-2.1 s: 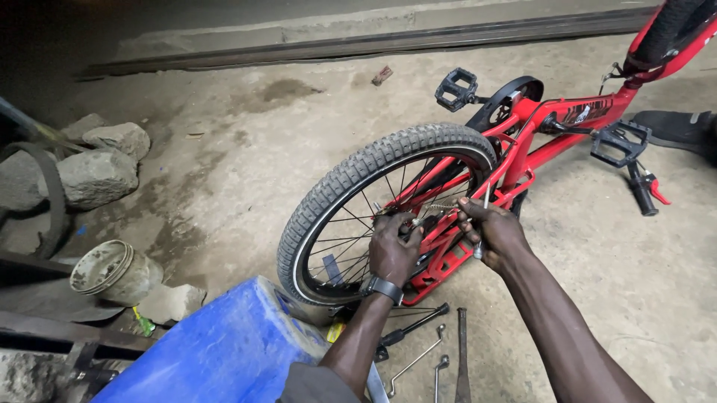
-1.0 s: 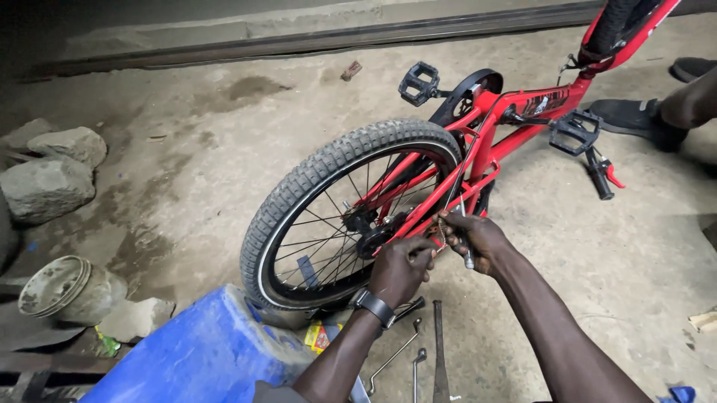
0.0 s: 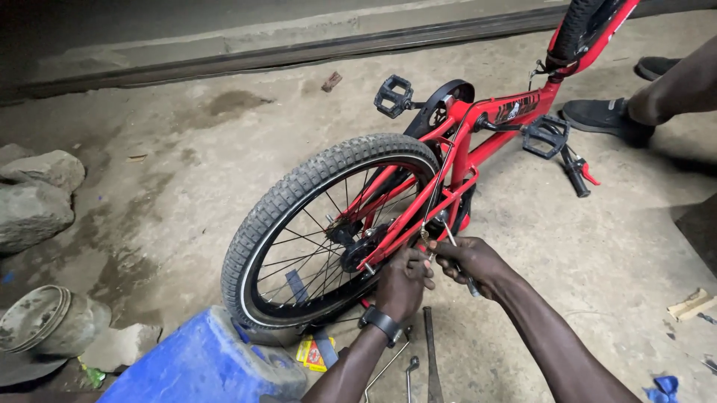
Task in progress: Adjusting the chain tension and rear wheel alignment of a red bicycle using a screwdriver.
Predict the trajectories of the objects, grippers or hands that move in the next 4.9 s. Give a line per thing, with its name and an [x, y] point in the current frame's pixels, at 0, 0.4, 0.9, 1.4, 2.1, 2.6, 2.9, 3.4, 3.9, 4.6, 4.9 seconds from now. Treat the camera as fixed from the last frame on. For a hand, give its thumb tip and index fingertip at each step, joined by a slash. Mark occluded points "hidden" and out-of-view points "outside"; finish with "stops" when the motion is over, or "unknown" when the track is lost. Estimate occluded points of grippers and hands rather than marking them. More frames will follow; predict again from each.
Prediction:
clear-handled screwdriver: [462, 265] [458, 275] [459, 275] [446, 279] [416, 285] [421, 288] [408, 323] [363, 334] [345, 352] hidden hidden
blue plastic jerrycan: [199, 367] [199, 367] [199, 367] [199, 367] [199, 367] [199, 367] [199, 367] outside outside stops
brake cable with coil spring: [426, 240] [425, 242] [426, 237] [422, 242] [412, 241] stops
left hand: [424, 264]/[429, 261] [429, 268]/[428, 268] [354, 253]/[350, 244] [350, 264]/[355, 242] [382, 276]/[379, 260] [359, 269]/[359, 255] [311, 318]/[310, 305] [240, 389]/[228, 367] [273, 338]/[285, 327] unknown
right hand: [434, 247]/[434, 254] [428, 259]/[429, 265] [430, 250]/[432, 263] [418, 260]/[422, 268] [395, 258]/[397, 263] [395, 271]/[393, 268] [389, 301]/[383, 305] [344, 321]/[327, 320] [322, 323]/[298, 320] unknown

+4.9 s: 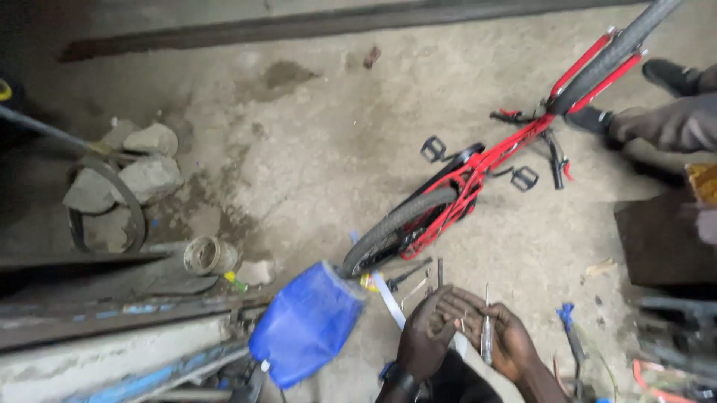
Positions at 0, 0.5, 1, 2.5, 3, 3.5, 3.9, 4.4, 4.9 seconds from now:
clear-handled screwdriver: [487, 328] [540, 276] [532, 251] [435, 259] [427, 269] [419, 259] [416, 260] [418, 263] [411, 263]
left hand: [455, 321]/[450, 287] [482, 283]/[483, 275] [451, 213]/[455, 211] [388, 225]/[395, 219] [395, 231]/[401, 217] [394, 231]/[396, 219] [390, 232]/[396, 216] [393, 234]/[397, 220] [392, 238]/[397, 225]
right hand: [483, 311]/[451, 290] [538, 256]/[505, 244] [535, 233]/[508, 223] [437, 244]/[432, 243] [431, 253]/[427, 256] [422, 245]/[420, 249] [418, 247]/[414, 249] [423, 249]/[418, 253] [415, 249]/[410, 253]

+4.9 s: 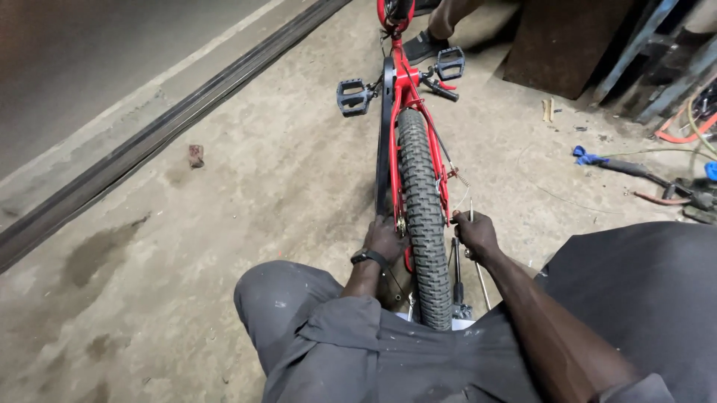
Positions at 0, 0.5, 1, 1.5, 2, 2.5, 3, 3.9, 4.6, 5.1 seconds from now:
bicycle rear wheel with knobby tyre: [423, 222] [414, 217] [428, 226] [426, 222] [431, 223] [414, 210] stops
left hand: [414, 240]/[400, 225] [395, 222]/[392, 221] [400, 193]/[401, 196] [399, 194]/[401, 200] [405, 189]/[399, 186] [397, 187]/[397, 196] [382, 192]/[387, 200] [378, 192]/[382, 189] [383, 172]/[382, 170] [383, 174]/[384, 179]
right hand: [455, 212]/[455, 226] [451, 213]/[448, 233] [455, 218]/[453, 232] [460, 218]/[454, 230] [474, 205]/[469, 220] [448, 196]/[443, 210] [440, 194]/[438, 210] [447, 240]/[450, 246] [451, 21]/[449, 45] [374, 11]/[384, 32]

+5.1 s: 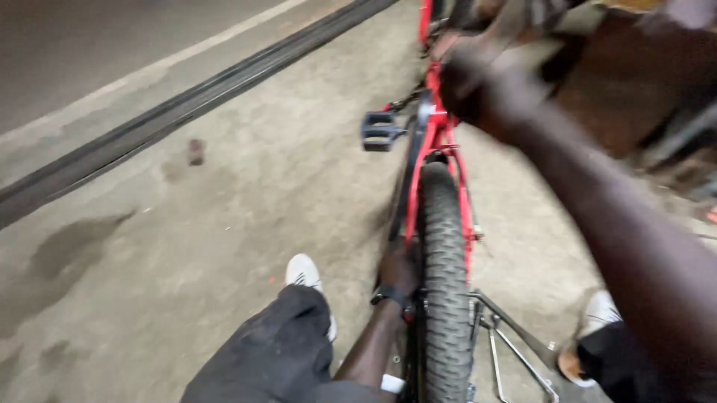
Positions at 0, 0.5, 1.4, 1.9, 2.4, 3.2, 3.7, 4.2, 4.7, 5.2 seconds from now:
bicycle rear wheel with knobby tyre: [445, 285] [445, 293] [429, 274] [435, 282] [465, 284] [432, 308] [438, 312] [451, 297] stops
left hand: [411, 243]/[409, 244] [416, 240]/[408, 243] [400, 233]/[390, 220] [415, 249]/[414, 246] [417, 257]/[407, 228] [411, 272]/[403, 272] [413, 274]/[407, 286] [410, 274]/[407, 280] [408, 267]/[406, 276] [411, 277]/[407, 267]
right hand: [446, 68]/[453, 94] [413, 110]/[429, 129] [389, 91]/[418, 107] [395, 140]/[419, 143] [417, 139]/[436, 159] [468, 319]/[473, 309] [471, 319]/[478, 311] [506, 32]/[534, 61] [392, 132]/[375, 108] [394, 118]/[412, 123]

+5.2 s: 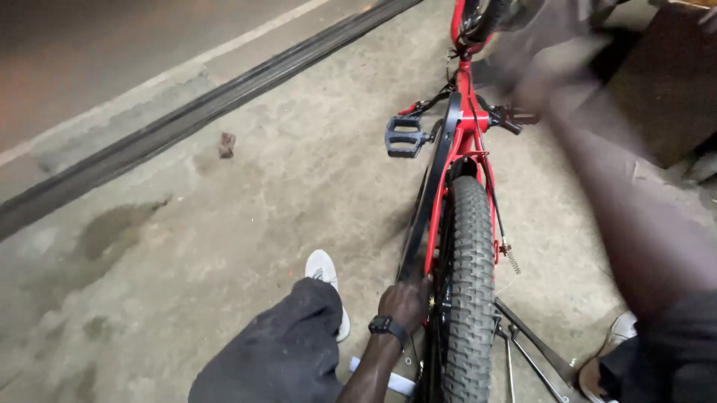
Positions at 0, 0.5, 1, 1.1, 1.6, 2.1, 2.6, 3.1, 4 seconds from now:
bicycle rear wheel with knobby tyre: [468, 297] [468, 297] [477, 320] [484, 326] [494, 349] [535, 375] outside [433, 306] [336, 290]
left hand: [427, 277]/[423, 267] [422, 282]/[424, 263] [434, 278]/[422, 297] [438, 283]/[425, 291] [436, 287]/[433, 294] [455, 302]/[442, 333] [457, 321]/[456, 299] [322, 227]/[326, 222] [314, 285]/[318, 292]
right hand: [417, 118]/[434, 125] [442, 37]/[448, 36] [483, 203]/[490, 187] [508, 233]/[515, 215] [514, 367]/[505, 350] [593, 363]/[551, 336] unknown

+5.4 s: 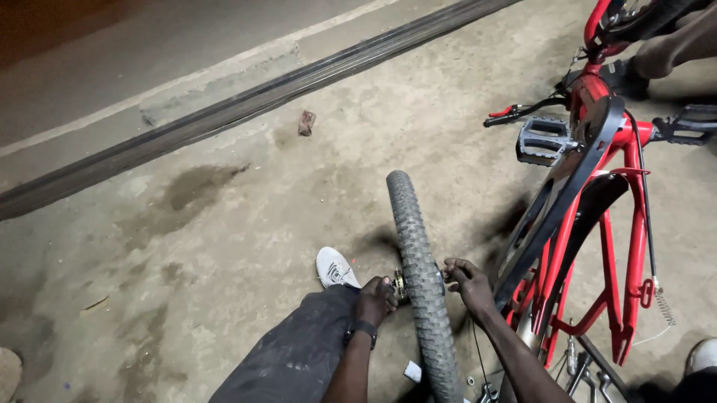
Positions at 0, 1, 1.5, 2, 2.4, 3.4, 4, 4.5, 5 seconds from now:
right hand: [449, 269]/[446, 263] [448, 271]/[447, 269] [443, 270]/[447, 261] [437, 270]/[438, 264] [435, 280]/[436, 270] [438, 267]/[440, 276] [437, 278]/[437, 269] [438, 277]/[437, 272] [438, 268]/[444, 277]

